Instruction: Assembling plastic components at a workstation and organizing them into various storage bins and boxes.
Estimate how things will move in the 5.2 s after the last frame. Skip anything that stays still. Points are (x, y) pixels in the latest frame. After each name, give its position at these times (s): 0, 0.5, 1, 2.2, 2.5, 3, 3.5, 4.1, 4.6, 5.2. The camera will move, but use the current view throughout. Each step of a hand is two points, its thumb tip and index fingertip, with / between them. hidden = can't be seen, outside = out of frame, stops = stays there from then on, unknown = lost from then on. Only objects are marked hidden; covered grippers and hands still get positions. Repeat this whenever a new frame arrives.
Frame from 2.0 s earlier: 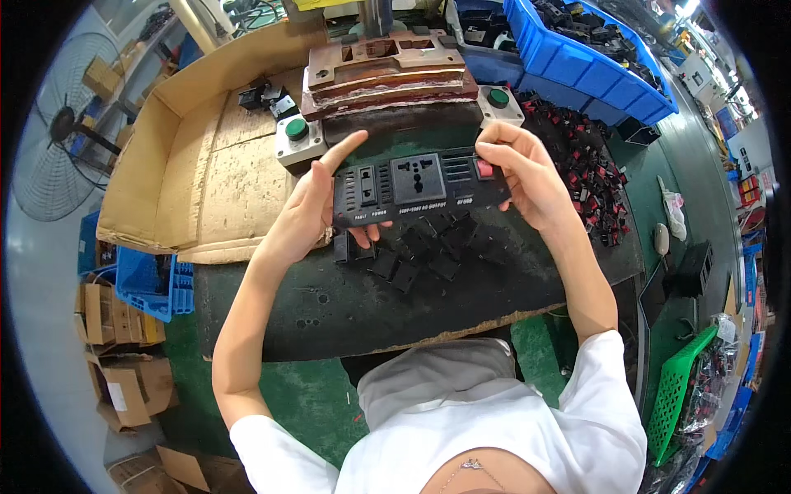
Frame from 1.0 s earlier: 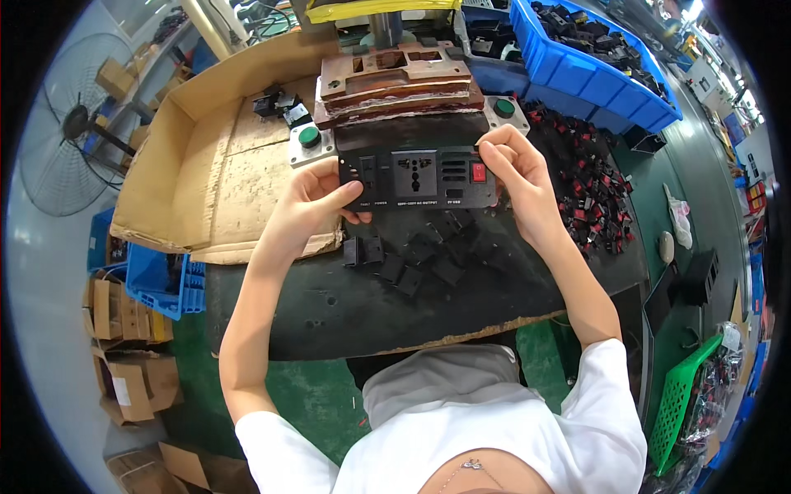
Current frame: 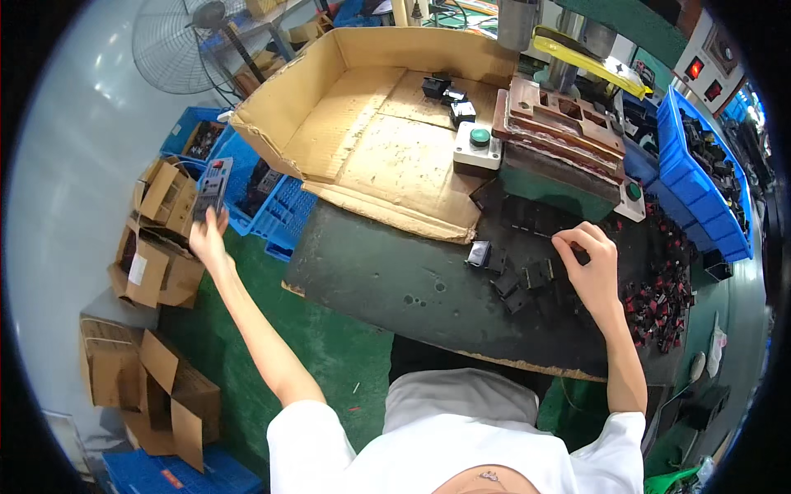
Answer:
black inverter faceplate: (538, 220) (538, 220) (528, 213) (560, 106) stops
small black plastic module: (488, 194) (488, 194) (488, 194) (431, 128) (439, 133) (507, 106) (563, 97) (560, 96) stops
left hand: (209, 205)/(212, 205) (236, 176)/(234, 171) (434, 173)/(429, 144) (419, 133)/(422, 115) (432, 142)/(441, 117) (499, 115)/(496, 85) (560, 109)/(570, 87) (559, 104)/(566, 87) (557, 103)/(565, 87) (555, 105)/(560, 89)
right hand: (562, 241)/(564, 238) (545, 251)/(549, 236) (545, 240)/(550, 227) (588, 122)/(591, 114) (647, 183)/(647, 175) (633, 283)/(638, 275) (618, 294)/(628, 285) (629, 255)/(633, 240) (632, 241)/(634, 224) (629, 241)/(631, 226)

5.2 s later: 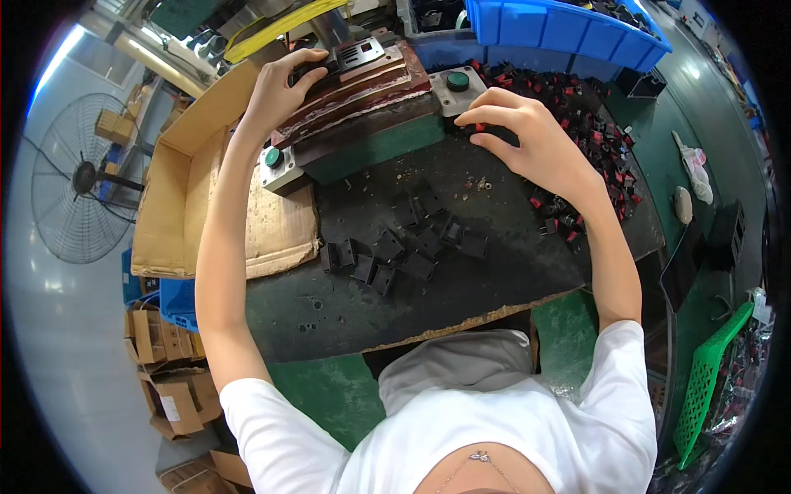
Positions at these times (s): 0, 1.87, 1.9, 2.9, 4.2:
small black plastic module: (311, 65) (303, 74) stops
left hand: (323, 71)/(321, 52) (291, 81)/(287, 71) (291, 81)/(287, 71) (281, 84)/(277, 77) (286, 167)/(276, 166)
right hand: (478, 139)/(468, 122) (471, 127)/(464, 97) (470, 126)/(462, 95) (374, 43)/(376, 32) (469, 81)/(478, 83)

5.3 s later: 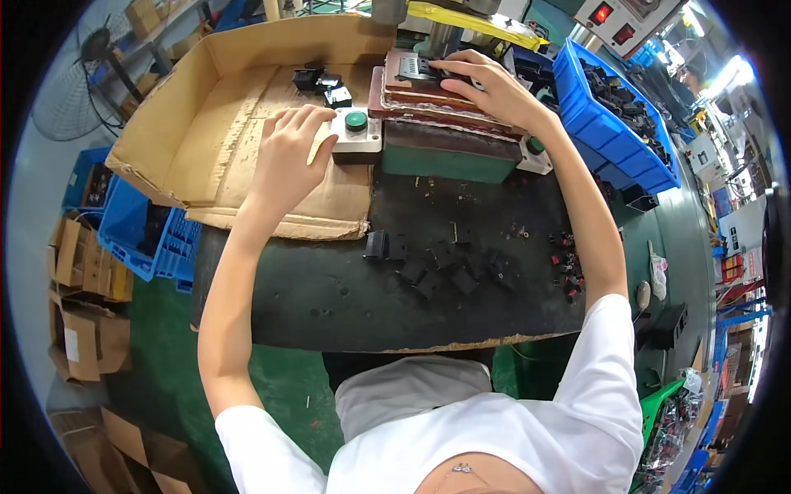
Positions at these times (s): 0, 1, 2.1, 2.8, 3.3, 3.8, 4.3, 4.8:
black inverter faceplate: (435, 72) (431, 175) (421, 183) (419, 185) (420, 188) (431, 199) (429, 184) (412, 177)
small black plastic module: hidden (385, 164) (375, 171) (374, 171) (376, 178) (396, 194) (393, 171) (373, 174)
red rocker switch: hidden (489, 168) (481, 179) (483, 179) (481, 178) (492, 195) (487, 188) (479, 176)
black square power socket: (431, 67) (435, 164) (429, 169) (429, 171) (430, 174) (447, 193) (440, 177) (426, 173)
left hand: (331, 136)/(330, 116) (388, 179)/(394, 150) unknown
right hand: (448, 85)/(436, 62) (490, 184)/(502, 164) (488, 195)/(509, 191) (487, 198)/(508, 195) (489, 195)/(501, 189) (496, 173)/(493, 182) (494, 173)/(489, 178) (507, 158)/(483, 169)

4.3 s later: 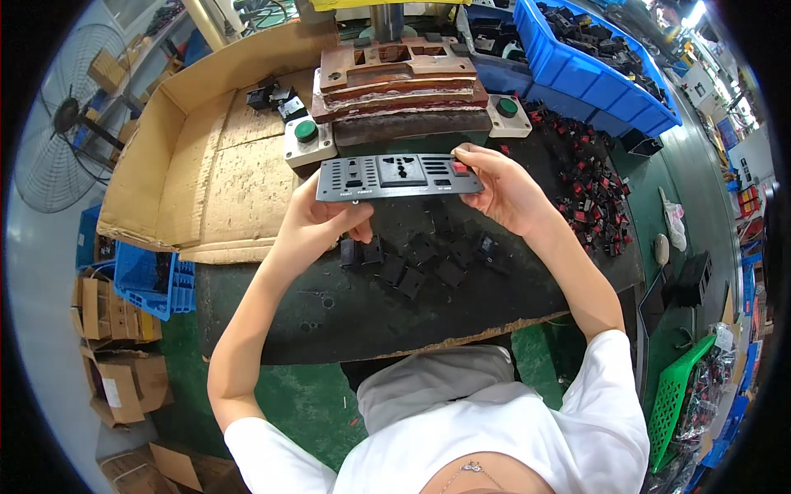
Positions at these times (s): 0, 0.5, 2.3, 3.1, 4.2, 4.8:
black inverter faceplate: (399, 175) (383, 173) hidden hidden hidden hidden
small black plastic module: (353, 173) (334, 182) hidden hidden hidden hidden
black square power socket: (400, 169) (384, 169) hidden hidden hidden hidden
left hand: (366, 209)/(365, 182) (340, 207)/(336, 168) (199, 356)/(188, 326) (516, 384)/(523, 386) (451, 304)/(467, 306) (437, 307)/(462, 308)
right hand: (461, 150)/(457, 156) (472, 130)/(446, 149) (560, 140)/(536, 158) (705, 268)/(717, 273) (687, 267)/(699, 275) (691, 264)/(706, 274)

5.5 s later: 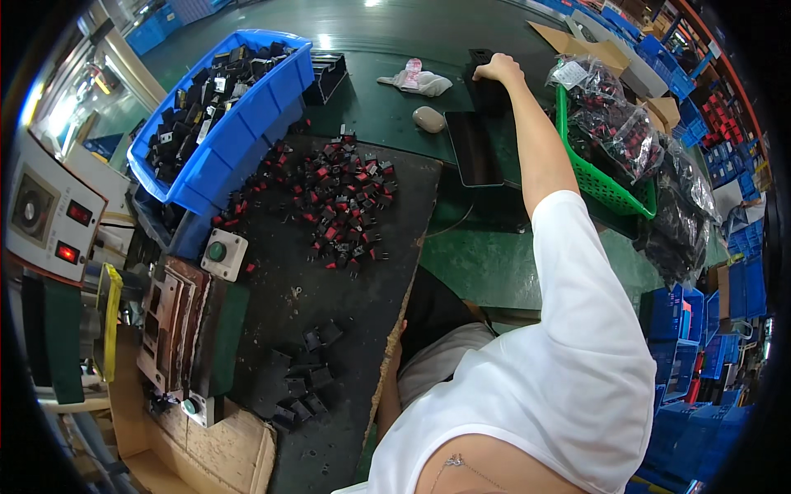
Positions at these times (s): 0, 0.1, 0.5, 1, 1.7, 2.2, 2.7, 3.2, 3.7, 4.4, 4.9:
stack of black faceplates: (496, 76) (497, 77) (502, 60) (252, 225) (266, 395) (265, 382) (244, 356) (245, 339) (248, 349) (246, 345) (242, 352)
left hand: (381, 327)/(390, 312) (377, 337)/(387, 320) (381, 326)/(391, 310) (433, 342)/(436, 329) (334, 396)/(269, 419) (305, 410)/(273, 421) (234, 399)/(239, 390) (224, 372)/(232, 370) (268, 383)/(249, 398) (265, 381)/(248, 396) (315, 419)/(268, 413)

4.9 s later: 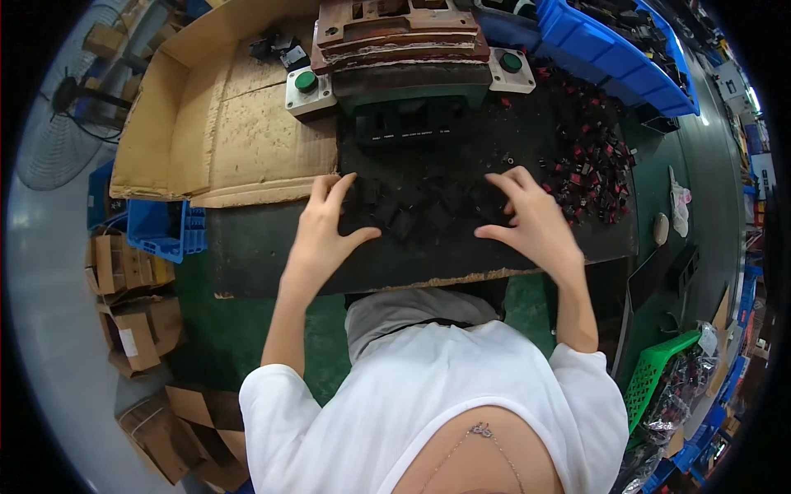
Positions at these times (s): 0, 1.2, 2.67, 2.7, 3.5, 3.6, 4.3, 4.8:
left hand: (372, 226)/(352, 175) (286, 66)/(260, 36) (281, 33)/(261, 25) (278, 32)/(257, 24) (335, 225)/(349, 203) (359, 220)/(374, 206) (436, 234)/(454, 232) (464, 220)/(474, 222)
right hand: (487, 224)/(495, 179) (486, 217)/(490, 184) (478, 270)/(475, 255) (484, 273)/(481, 260) (533, 396)/(548, 389) (542, 411)/(559, 409) (538, 410)/(538, 406) (525, 410)/(532, 401)

